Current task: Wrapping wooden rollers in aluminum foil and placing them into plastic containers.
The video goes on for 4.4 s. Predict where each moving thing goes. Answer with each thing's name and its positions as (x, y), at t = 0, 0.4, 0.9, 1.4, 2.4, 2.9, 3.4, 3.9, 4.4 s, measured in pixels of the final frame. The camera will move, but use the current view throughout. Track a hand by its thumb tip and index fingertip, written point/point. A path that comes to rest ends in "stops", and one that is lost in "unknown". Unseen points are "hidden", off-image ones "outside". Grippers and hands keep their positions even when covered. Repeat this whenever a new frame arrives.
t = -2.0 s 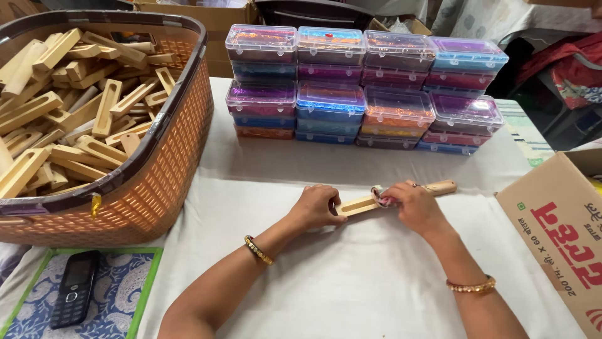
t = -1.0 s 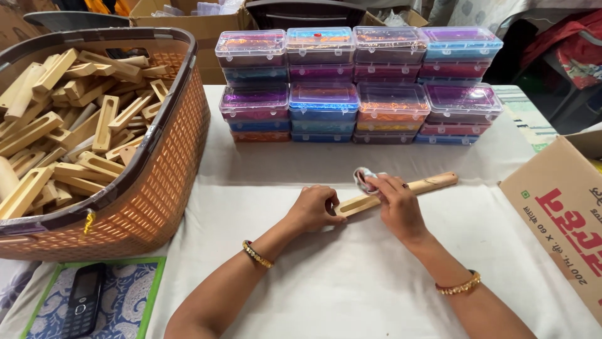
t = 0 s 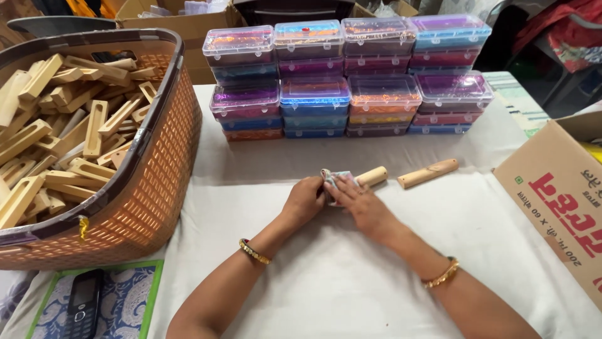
plain wooden roller half: (361, 182) (356, 188) (357, 190) (353, 192) (360, 185) (365, 186) (354, 190) (357, 192) (349, 196)
light blue patterned cloth: (339, 183) (364, 175) (372, 171) (359, 177) (347, 189) (348, 184) (366, 174) (377, 170) (349, 185)
left hand: (325, 191)/(322, 190) (337, 208)/(331, 198) (339, 210)/(330, 198) (336, 209)/(329, 199) (333, 206)/(328, 197) (333, 201)/(326, 193) (334, 205)/(330, 167) (335, 211)/(336, 166) (335, 211)/(332, 157)
right hand: (346, 205)/(329, 184) (379, 187)/(363, 172) (379, 180)/(372, 165) (374, 187)/(354, 173) (346, 208)/(330, 191) (358, 197)/(342, 188) (382, 183)/(366, 172) (388, 178)/(378, 161) (365, 193)/(348, 179)

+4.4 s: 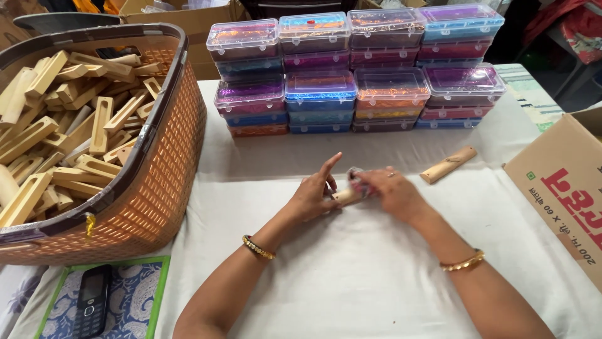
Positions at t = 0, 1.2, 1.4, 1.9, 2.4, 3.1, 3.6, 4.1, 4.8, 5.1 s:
plain wooden roller half: (357, 193) (373, 183) (361, 188) (356, 191) (364, 188) (361, 196) (356, 198) (359, 195) (352, 195) (350, 194)
wooden roller half with dark grain: (449, 165) (449, 165) (449, 165) (449, 165) (449, 165) (429, 166) (349, 192) (354, 187) (346, 189) (346, 188)
light blue patterned cloth: (358, 182) (340, 193) (379, 169) (349, 181) (536, 197) (487, 195) stops
left hand: (342, 207)/(339, 153) (340, 207)/(336, 150) (344, 208)/(336, 150) (341, 208)/(336, 150) (337, 202)/(341, 187) (341, 207)/(341, 178) (341, 212)/(338, 172) (336, 196)/(338, 178) (331, 200)/(337, 175) (330, 198)/(334, 181)
right hand: (373, 189)/(355, 176) (360, 200)/(341, 186) (394, 180)/(377, 166) (371, 190)/(354, 177) (492, 175)/(490, 166) (438, 165)/(443, 166) (367, 197)/(365, 181) (370, 196)/(364, 177) (360, 199)/(355, 180) (359, 197)/(354, 179)

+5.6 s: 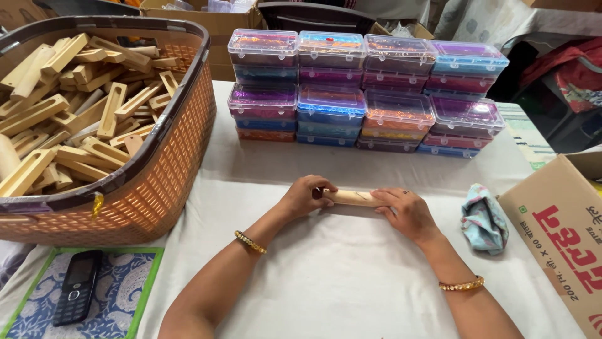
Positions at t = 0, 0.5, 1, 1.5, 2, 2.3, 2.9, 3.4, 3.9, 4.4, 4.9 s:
plain wooden roller half: (356, 203) (354, 200) (356, 198) (353, 195) stops
wooden roller half with dark grain: (356, 197) (353, 193) (355, 192) (353, 188) stops
left hand: (332, 205)/(334, 191) (332, 204)/(335, 187) (329, 188)/(330, 184) (331, 178)/(329, 181) (333, 189)/(336, 175) (333, 184)/(335, 173) (333, 189)/(336, 173) (333, 193)/(334, 170) (333, 182)/(326, 161) (90, 78)/(64, 42) (89, 81)/(70, 51)
right hand: (376, 209)/(372, 192) (377, 205)/(372, 188) (382, 196)/(376, 186) (373, 202)/(370, 182) (375, 191)/(372, 178) (374, 191)/(369, 175) (375, 195)/(368, 175) (373, 196)/(371, 172) (375, 191)/(374, 169) (377, 190)/(380, 170) (379, 195)/(383, 173)

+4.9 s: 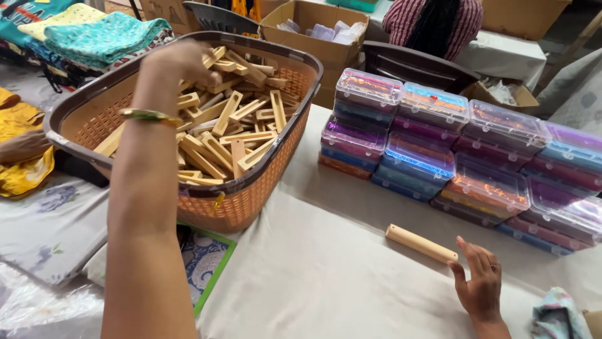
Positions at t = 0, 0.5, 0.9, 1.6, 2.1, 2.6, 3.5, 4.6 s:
pinkish wooden roller half: (239, 155) (253, 135) (262, 121) (244, 103) (260, 109) (273, 113) stops
slotted wooden roller half: (257, 154) hidden hidden (244, 90) (235, 91) (235, 152) stops
left hand: (222, 84)/(214, 56) (258, 162)/(255, 132) (246, 131)/(242, 128) (239, 110)/(231, 101) (228, 111)/(221, 92) (267, 71)/(263, 35) outside outside
right hand: (448, 261)/(459, 240) (452, 259)/(463, 242) (453, 258)/(461, 244) (455, 259)/(462, 245) (454, 253)/(459, 238) (444, 254)/(446, 241) outside outside

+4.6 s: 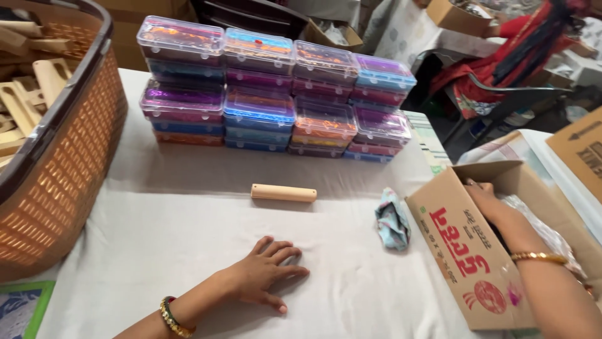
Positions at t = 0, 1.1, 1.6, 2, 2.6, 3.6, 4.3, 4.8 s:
copper and silver foil sheet: hidden (534, 169) (324, 246) (274, 232) (274, 235) (260, 237) (253, 248) (256, 243)
blue and silver foil sheet: hidden (488, 168) (275, 254) (219, 236) (199, 213) (165, 230) stops
left hand: (284, 317)/(306, 272) (282, 319)/(303, 272) (303, 261)/(303, 216) (233, 212)/(234, 208) (186, 192)/(185, 188) (244, 223)/(249, 202) (243, 225)/(249, 214) (234, 296)/(256, 231)
right hand: (458, 187)/(459, 188) (556, 161)/(567, 150) (350, 227)/(347, 230) (309, 222)/(307, 211) (318, 227)/(314, 224) (282, 243)/(285, 219) (276, 254)/(258, 239) (282, 284)/(266, 232)

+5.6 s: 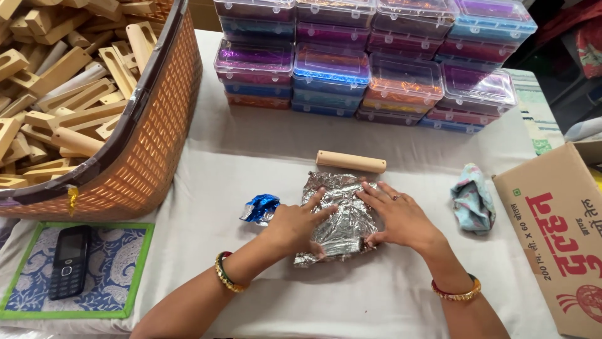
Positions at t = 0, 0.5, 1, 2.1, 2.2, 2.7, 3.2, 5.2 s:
plain wooden roller half: (351, 166) (349, 166) (369, 154) (336, 198) (335, 195) (342, 195) stops
wooden roller half with dark grain: (351, 160) (349, 162) (374, 148) (337, 189) (339, 188) (364, 188) (364, 188) (348, 187)
copper and silver foil sheet: (340, 217) (342, 228) (350, 218) (345, 188) stops
blue and silver foil sheet: (261, 208) (261, 208) (261, 208) (261, 208) (261, 208) (376, 218) (590, 181) hidden
left hand: (320, 263)/(335, 207) (321, 271)/(339, 209) (325, 255)/(343, 200) (296, 214)/(318, 184) (291, 209)/(313, 183) (350, 199)/(360, 161) (319, 186)/(321, 161) (324, 239)/(333, 198)
right hand: (367, 244)/(358, 191) (372, 168)/(359, 152) (391, 167)/(386, 140) (353, 209)/(347, 184) (363, 202)/(357, 177) (364, 211)/(368, 188) outside unknown

